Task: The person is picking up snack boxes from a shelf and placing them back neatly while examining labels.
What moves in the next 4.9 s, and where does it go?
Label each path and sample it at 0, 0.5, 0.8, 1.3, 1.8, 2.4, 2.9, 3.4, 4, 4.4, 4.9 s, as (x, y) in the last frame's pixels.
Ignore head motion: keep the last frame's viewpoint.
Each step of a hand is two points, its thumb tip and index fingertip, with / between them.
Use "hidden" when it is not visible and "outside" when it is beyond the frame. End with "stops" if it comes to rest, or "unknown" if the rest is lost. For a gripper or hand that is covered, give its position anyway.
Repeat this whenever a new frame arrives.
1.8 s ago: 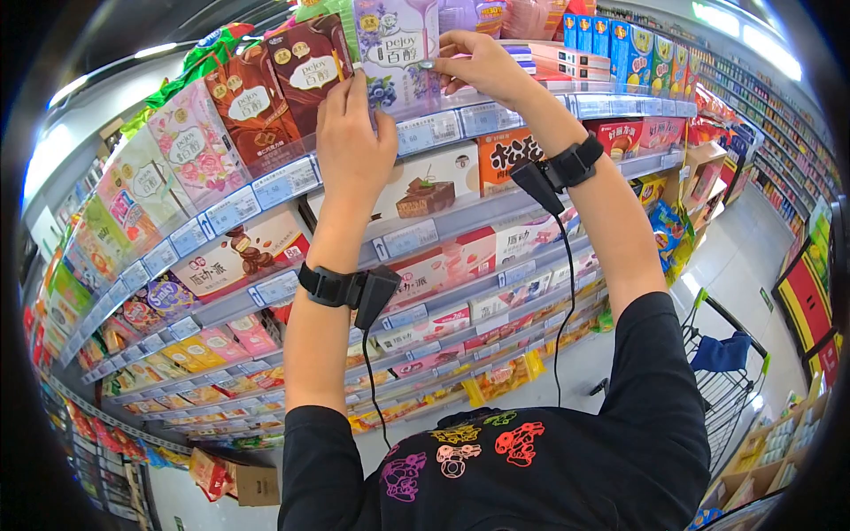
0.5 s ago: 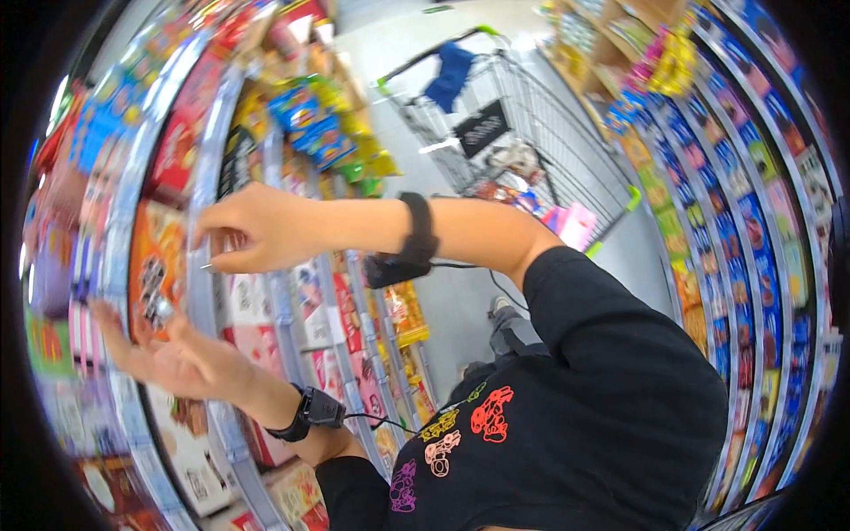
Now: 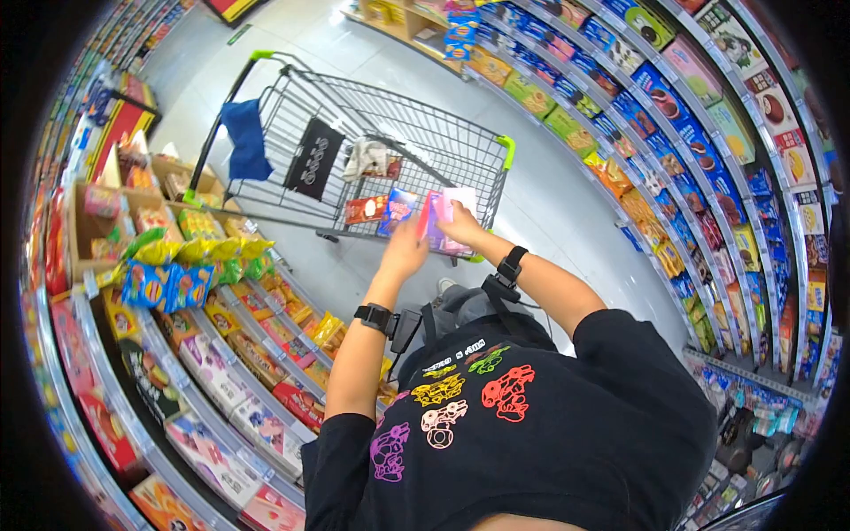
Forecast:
pink strawberry Pocky box: (458, 208) (454, 208) (452, 210) (450, 177) outside outside outside hidden hidden hidden hidden
left hand: (423, 236)/(410, 213) (448, 231)/(441, 221) (450, 230)/(440, 218) (426, 230)/(383, 206) outside outside outside outside unknown
right hand: (435, 223)/(451, 203) (453, 207)/(480, 215) (455, 211)/(465, 218) (459, 189)/(438, 170) outside outside outside outside unknown

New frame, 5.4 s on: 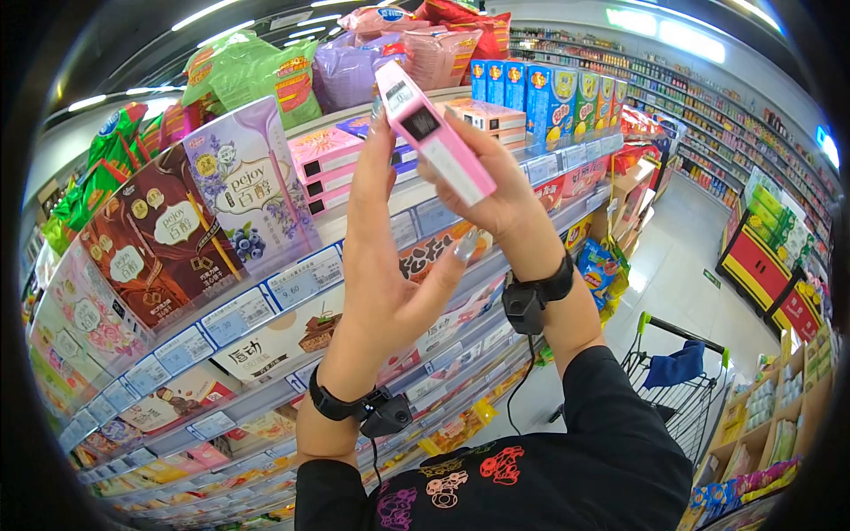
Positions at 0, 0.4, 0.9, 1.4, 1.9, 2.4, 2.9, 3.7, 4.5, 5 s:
pink strawberry Pocky box: (434, 133) (425, 131) (444, 152) (438, 145) (434, 171) (440, 194) (447, 188) (425, 181) (434, 186) (439, 161)
left hand: (451, 245)/(380, 134) (451, 254)/(399, 182) (380, 211)/(405, 165) (400, 197)/(440, 174) (421, 205)/(455, 188) (421, 206)/(454, 192) (416, 203)/(453, 191) (379, 193)/(411, 175) (376, 194)/(451, 173) (392, 141)/(374, 81)
right hand: (456, 109)/(418, 110) (447, 126)/(407, 123) (481, 116)/(496, 61) (461, 99)/(484, 66) (443, 112)/(471, 78) (456, 114)/(427, 107) (466, 108)/(435, 100) (459, 114)/(435, 94) (448, 159)/(454, 88) (481, 110)/(547, 22)

